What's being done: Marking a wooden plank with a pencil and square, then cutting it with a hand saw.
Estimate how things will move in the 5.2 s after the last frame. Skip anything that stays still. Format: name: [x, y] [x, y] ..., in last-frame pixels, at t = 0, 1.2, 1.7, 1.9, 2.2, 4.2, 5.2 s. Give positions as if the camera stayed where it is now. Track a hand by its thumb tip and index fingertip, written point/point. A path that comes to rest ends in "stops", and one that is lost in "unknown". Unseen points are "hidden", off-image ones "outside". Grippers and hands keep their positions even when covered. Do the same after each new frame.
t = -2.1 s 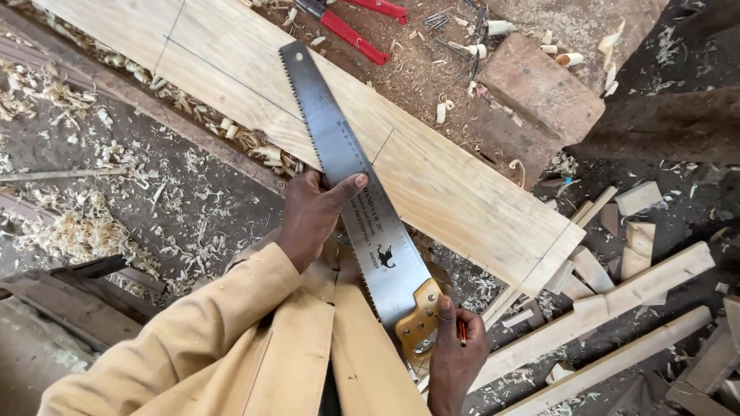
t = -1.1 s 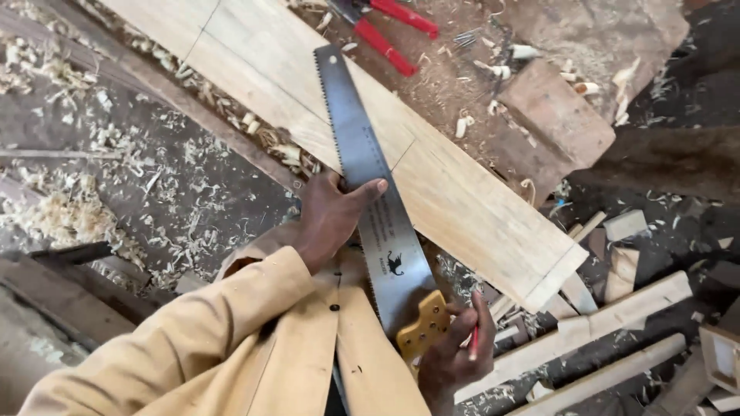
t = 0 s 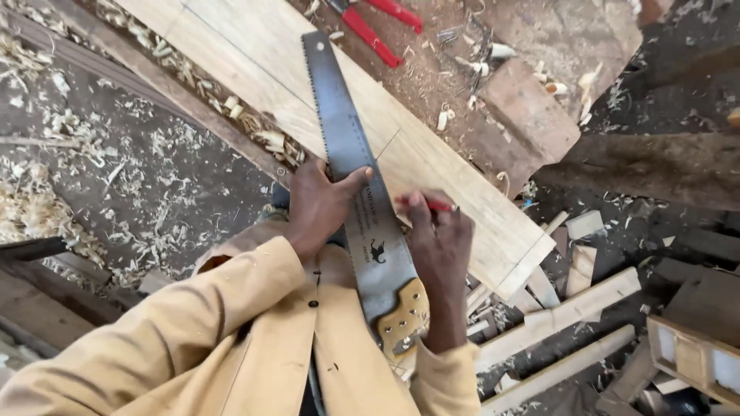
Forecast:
hand saw with wooden handle: [365, 202] [318, 234] [275, 207] [238, 190] [135, 167] [372, 55] [372, 55]
red pencil: [428, 203] hidden hidden hidden [223, 269] [222, 110] [219, 57]
left hand: [373, 159]/[342, 187] [287, 193]/[256, 216] [201, 180]/[177, 212] [132, 156]/[118, 189] outside/[5, 143] outside outside
right hand: [416, 190]/[401, 196] [417, 290]/[411, 300] unknown

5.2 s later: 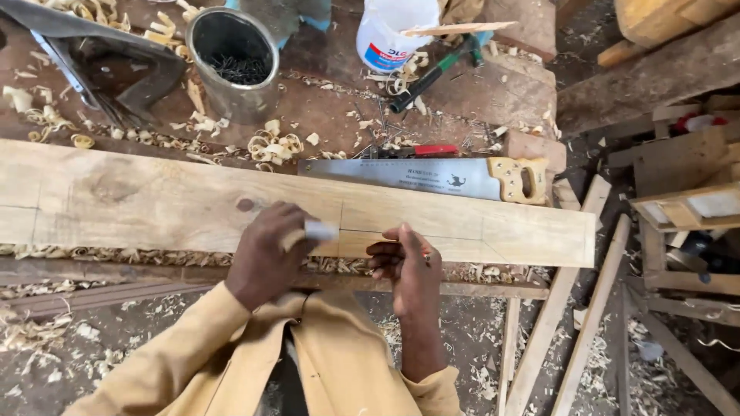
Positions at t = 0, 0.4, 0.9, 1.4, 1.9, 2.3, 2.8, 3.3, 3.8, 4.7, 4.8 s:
red pencil: [425, 257] [401, 236] [401, 232] [423, 243] [415, 249] [412, 248] [411, 249] [413, 251] [424, 224] [377, 187] [375, 188]
try square with yellow blade and black handle: [306, 235] [329, 221] [335, 219] [334, 220] [340, 219] [339, 218] [339, 220] [340, 224] [317, 254] [334, 250] [332, 250]
left hand: [325, 242]/[327, 229] [319, 208]/[313, 197] [317, 204]/[311, 196] [316, 200]/[311, 195] [319, 203]/[311, 195] [318, 203]/[311, 194] [316, 201]/[312, 194] [318, 200]/[312, 197] [289, 257]/[282, 266] [316, 264]/[314, 267] [314, 265]/[313, 269]
right hand: [396, 233]/[387, 238] [374, 231]/[387, 221] [373, 230]/[387, 219] [409, 234]/[403, 221] [399, 238]/[396, 234] [396, 239]/[391, 236] [397, 239]/[391, 236] [399, 239]/[392, 237] [403, 217]/[398, 215] [359, 194]/[356, 193] [358, 194]/[355, 194]

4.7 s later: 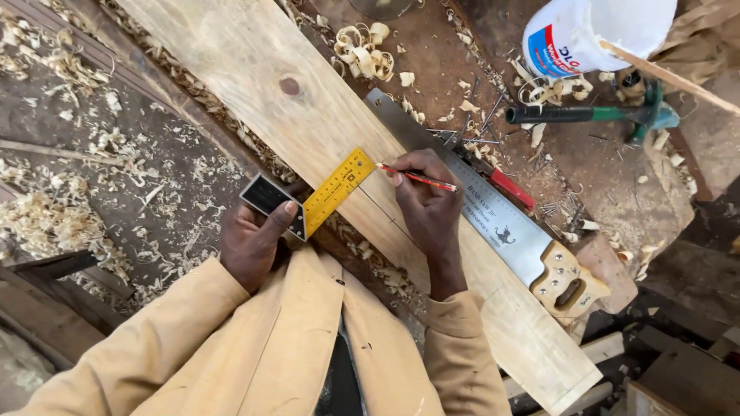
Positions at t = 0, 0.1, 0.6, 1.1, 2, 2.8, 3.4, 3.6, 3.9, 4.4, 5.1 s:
red pencil: [419, 178] [415, 177] [414, 176] [417, 176] [303, 66] outside outside outside outside outside outside
try square with yellow blade and black handle: [324, 202] [322, 201] [325, 200] [324, 197] outside [168, 20] [167, 17] outside outside outside outside
left hand: [298, 200]/[295, 202] [295, 200]/[293, 202] [294, 192]/[292, 198] [293, 195]/[290, 201] outside outside outside outside outside outside outside
right hand: [395, 170]/[393, 166] [393, 168]/[392, 166] [394, 168]/[391, 167] [396, 168]/[392, 170] [282, 60]/[286, 56] outside outside outside outside outside outside

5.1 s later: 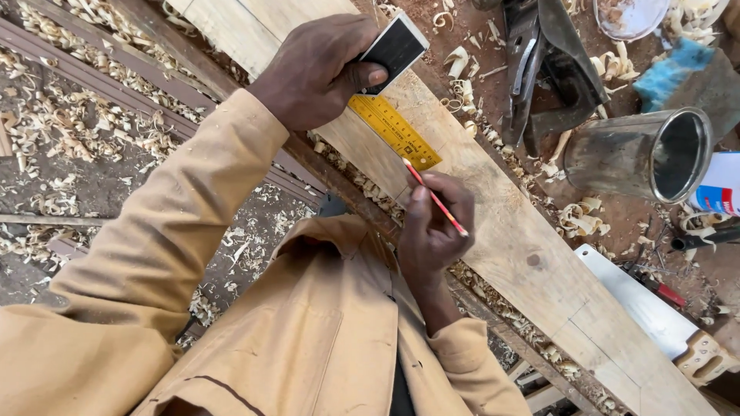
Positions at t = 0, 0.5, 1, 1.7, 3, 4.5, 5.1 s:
hand saw with wooden handle: [653, 318] [653, 318] [653, 318] [653, 318] [662, 323] [552, 308] [530, 286]
red pencil: [436, 199] [404, 177] [403, 176] hidden hidden hidden [658, 382]
try square with yellow blade and black handle: [384, 119] [389, 117] [386, 115] [345, 223] [723, 268] stops
left hand: [384, 68]/[357, 61] [382, 67]/[369, 53] [386, 67]/[376, 51] [368, 214]/[368, 200] [477, 288]/[476, 281] [502, 233]/[479, 223] [463, 197]/[429, 191]
right hand: [428, 188]/[427, 179] [397, 173]/[393, 156] [400, 172]/[395, 158] [535, 274]/[512, 251] [695, 334]/[694, 329] [663, 354]/[667, 356] [641, 365]/[652, 355]

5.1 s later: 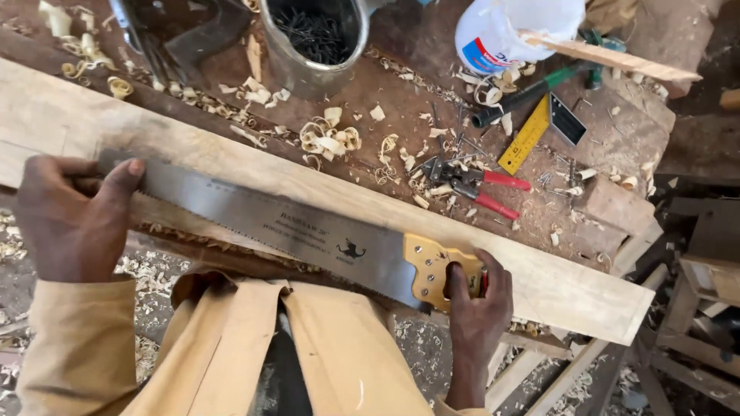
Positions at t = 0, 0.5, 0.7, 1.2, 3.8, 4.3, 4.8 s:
hand saw with wooden handle: [306, 229] [303, 233] [308, 234] [297, 228] hidden [443, 185] [443, 185]
thin wooden strip: hidden hidden hidden hidden outside hidden [129, 221]
left hand: [142, 161]/[91, 169] [131, 152]/[88, 164] [109, 146]/[74, 158] [102, 154]/[81, 162] outside unknown
right hand: [457, 269]/[479, 254] [450, 265]/[469, 252] [445, 263]/[462, 247] [446, 264]/[463, 249] unknown

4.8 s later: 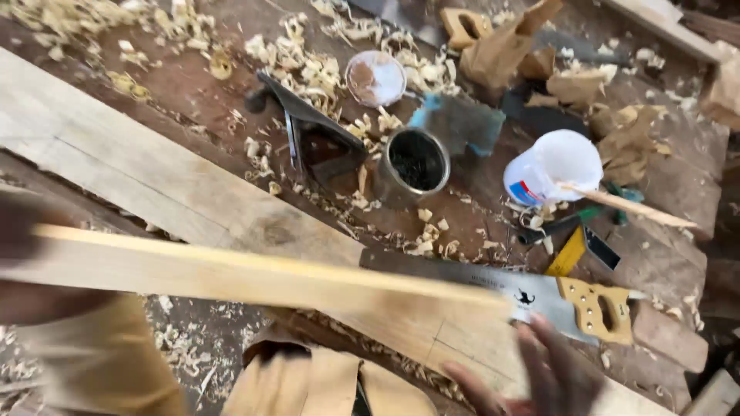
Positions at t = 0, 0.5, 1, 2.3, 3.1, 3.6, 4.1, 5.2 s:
red pencil: hidden [438, 378] [467, 395] [472, 373] [476, 382] [479, 387] [480, 386] [483, 376]
thin wooden strip: [272, 281] [320, 294] [335, 293] [350, 294] [330, 279] [347, 286] [345, 285] [340, 272]
left hand: outside [198, 209]/[140, 207] [230, 213]/[190, 203] [222, 207]/[206, 229] [227, 199]/[191, 197] [307, 242]/[242, 212] [331, 272]/[276, 215] [340, 269]/[264, 214]
right hand: [428, 396]/[491, 360] [411, 360]/[427, 330] [438, 369]/[460, 344] [449, 355]/[467, 327] [448, 358]/[462, 332] [447, 359]/[464, 333] [452, 357]/[465, 333] [449, 351]/[468, 326]

